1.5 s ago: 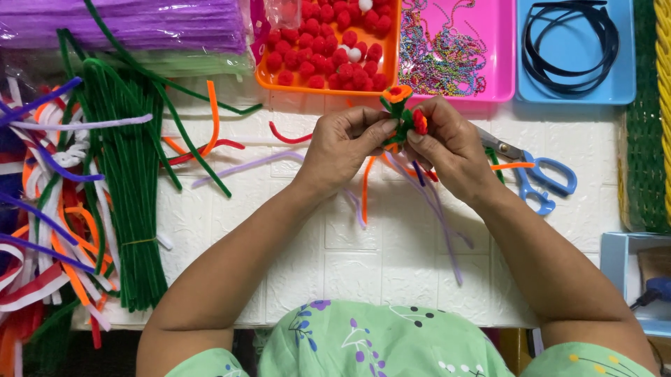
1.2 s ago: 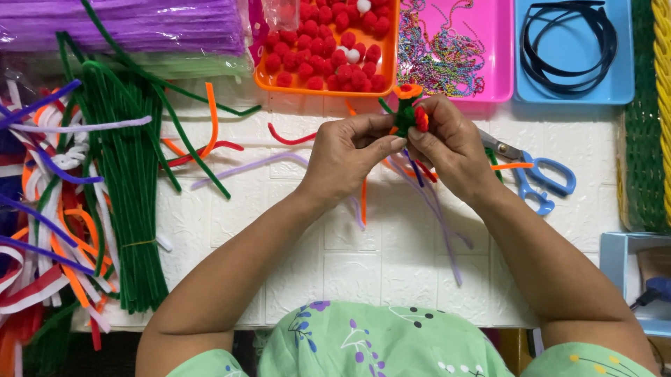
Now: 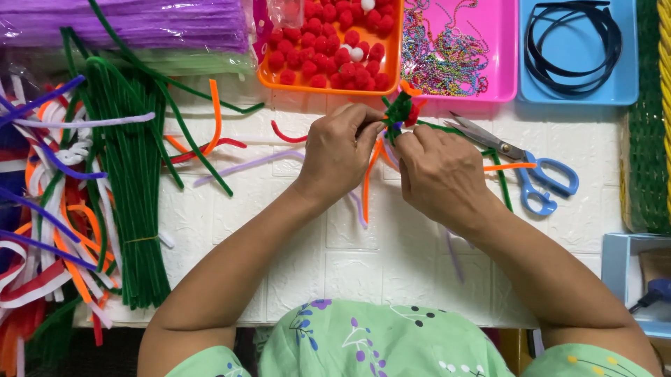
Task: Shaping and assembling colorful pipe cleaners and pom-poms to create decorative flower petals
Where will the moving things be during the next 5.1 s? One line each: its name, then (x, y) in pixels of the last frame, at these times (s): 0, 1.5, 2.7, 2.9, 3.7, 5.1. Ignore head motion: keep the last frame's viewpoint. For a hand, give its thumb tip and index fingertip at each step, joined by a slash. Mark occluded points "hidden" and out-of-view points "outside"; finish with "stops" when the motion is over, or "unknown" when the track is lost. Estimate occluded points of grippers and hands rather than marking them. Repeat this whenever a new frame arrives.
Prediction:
red and orange pipe cleaner flower bunch: (401, 111) (420, 125) (388, 118) (394, 119) stops
left hand: (381, 121)/(384, 119) (404, 136)/(398, 135) (396, 132)/(399, 127) (396, 139)/(404, 133) (406, 143)/(399, 127) (389, 133)/(392, 132)

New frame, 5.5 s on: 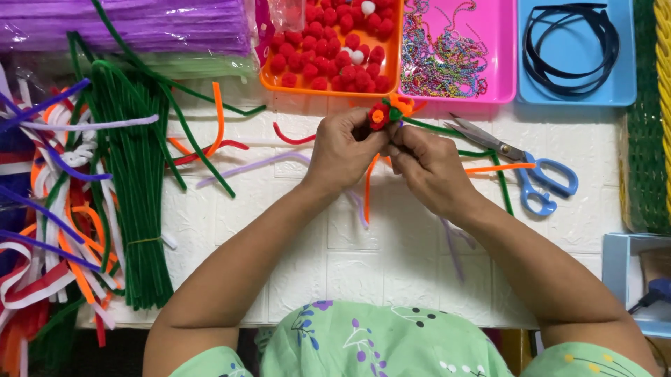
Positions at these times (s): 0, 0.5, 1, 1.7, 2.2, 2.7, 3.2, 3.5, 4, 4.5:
red and orange pipe cleaner flower bunch: (390, 115) (409, 127) (395, 116) (387, 118) (392, 123) (394, 129) (399, 121) (396, 122) (391, 115) (388, 112)
left hand: (387, 130)/(389, 134) (396, 141)/(396, 130) (408, 138)/(406, 130) (392, 134)/(395, 135) (400, 145)/(402, 145) (406, 146)/(404, 142) (402, 138)/(399, 125) (398, 130)/(394, 123) (390, 128)/(380, 134) (389, 123)/(379, 131)
right hand: (393, 150)/(390, 158) (402, 154)/(402, 168) (400, 153)/(398, 164) (399, 150)/(396, 163) (404, 154)/(403, 169) (403, 150)/(397, 168) (401, 143)/(400, 161) (403, 136)/(402, 154) (399, 144)/(400, 147) (396, 141)/(399, 150)

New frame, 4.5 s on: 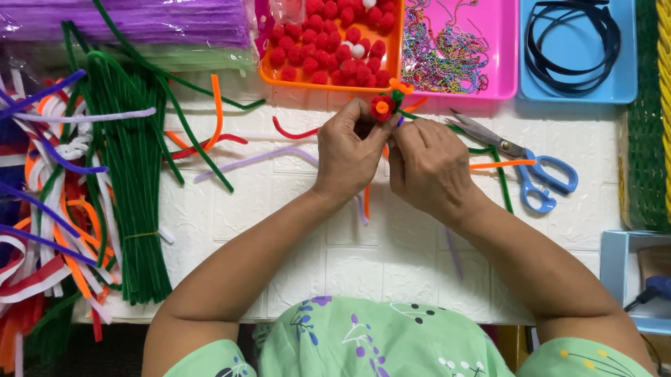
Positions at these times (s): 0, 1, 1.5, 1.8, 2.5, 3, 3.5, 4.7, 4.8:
red and orange pipe cleaner flower bunch: (391, 106) (403, 117) (392, 106) (387, 107) (381, 105) (398, 108) (401, 106) (416, 119) (410, 111)
left hand: (392, 117)/(382, 125) (405, 137)/(401, 119) (406, 124)/(403, 119) (400, 121)/(391, 117) (401, 114)/(393, 113) (416, 123)/(410, 109) (411, 123)/(404, 119) (415, 134)/(410, 127) (412, 126)/(403, 118)
right hand: (398, 135)/(401, 144) (413, 127)/(413, 141) (410, 130)/(409, 138) (405, 131)/(405, 140) (397, 130)/(403, 131) (410, 123)/(409, 133) (405, 129)/(399, 139) (425, 121)/(412, 106) (424, 119)/(414, 92)

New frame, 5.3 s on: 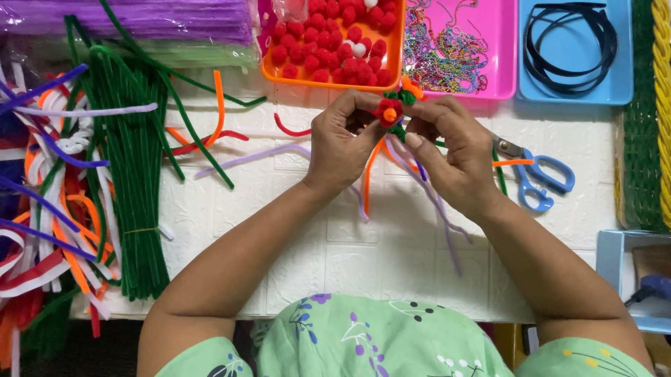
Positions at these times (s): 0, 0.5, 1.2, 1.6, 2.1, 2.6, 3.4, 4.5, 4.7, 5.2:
red and orange pipe cleaner flower bunch: (396, 109) (395, 116) (399, 112) (401, 117) (368, 79) (375, 90) (387, 94) (390, 101) (390, 100) (388, 95)
purple pipe cleaner flower: (401, 134) (401, 134) (401, 134) (401, 134) (406, 127) (429, 107) (414, 107) (418, 108) (415, 107) (409, 107)
left hand: (398, 115)/(387, 108) (398, 122)/(386, 118) (403, 131)/(399, 116) (412, 132)/(398, 119) (384, 98)/(379, 91) (390, 107)/(388, 98) (396, 114)/(397, 106) (403, 123)/(401, 105) (403, 123)/(401, 105) (398, 118)/(397, 109)
right hand: (408, 134)/(403, 108) (404, 147)/(399, 113) (435, 108)/(435, 79) (426, 108)/(417, 89) (410, 142)/(415, 131) (428, 114)/(425, 106) (413, 118)/(411, 111) (410, 120)/(410, 120) (407, 121)/(407, 121) (407, 120)/(403, 122)

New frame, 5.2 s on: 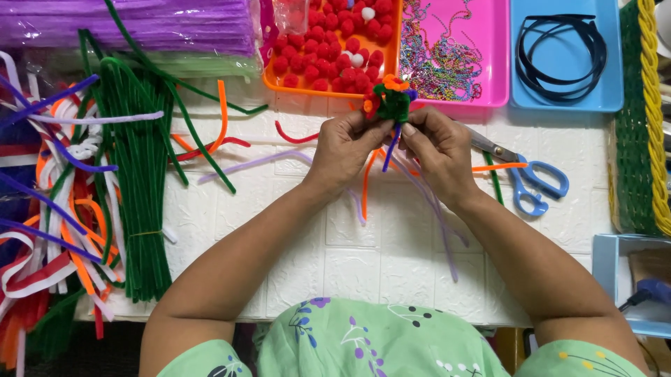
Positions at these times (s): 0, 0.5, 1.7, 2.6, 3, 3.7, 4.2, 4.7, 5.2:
red and orange pipe cleaner flower bunch: (386, 103) (371, 109) hidden hidden hidden hidden (362, 114) (366, 110) (389, 76)
purple pipe cleaner flower: (404, 113) (411, 113) (384, 116) (393, 124) (393, 119) (386, 122) (425, 94) (406, 108) (427, 97)
left hand: (396, 125)/(395, 117) (379, 128)/(375, 127) (395, 126)/(388, 122) (391, 130)/(391, 126) (405, 131)/(402, 123) (402, 132)/(391, 125) (377, 125)/(347, 137) (370, 130)/(350, 124) (381, 99)/(379, 80)
right hand: (405, 127)/(400, 128) (412, 125)/(408, 126) (399, 139)/(398, 145) (400, 139)/(395, 143) (405, 139)/(400, 143) (400, 141)/(395, 148) (425, 113)/(422, 114) (408, 124)/(404, 123) (424, 119)/(417, 120)

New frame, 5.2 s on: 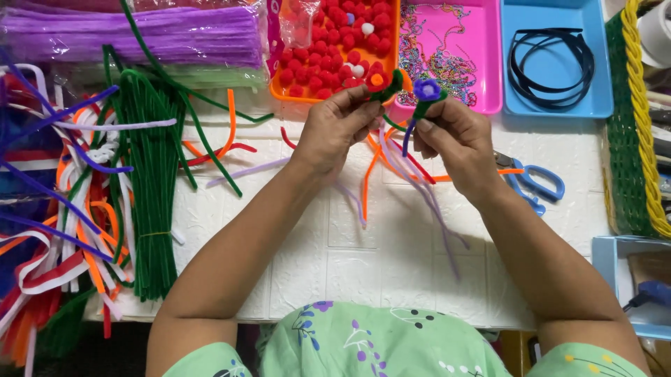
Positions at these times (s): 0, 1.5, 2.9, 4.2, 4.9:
red and orange pipe cleaner flower bunch: (387, 86) (394, 40) (384, 49) (398, 64) (382, 45)
purple pipe cleaner flower: (423, 105) (411, 58) (399, 61) (418, 83) (400, 63)
left hand: (380, 107)/(378, 90) (393, 73)/(391, 66) (397, 74)/(396, 61) (395, 91)/(400, 88) (383, 77)/(393, 81)
right hand: (421, 125)/(414, 126) (414, 82)/(422, 85) (422, 68)/(413, 59) (415, 88)/(423, 76) (399, 92)/(391, 63)

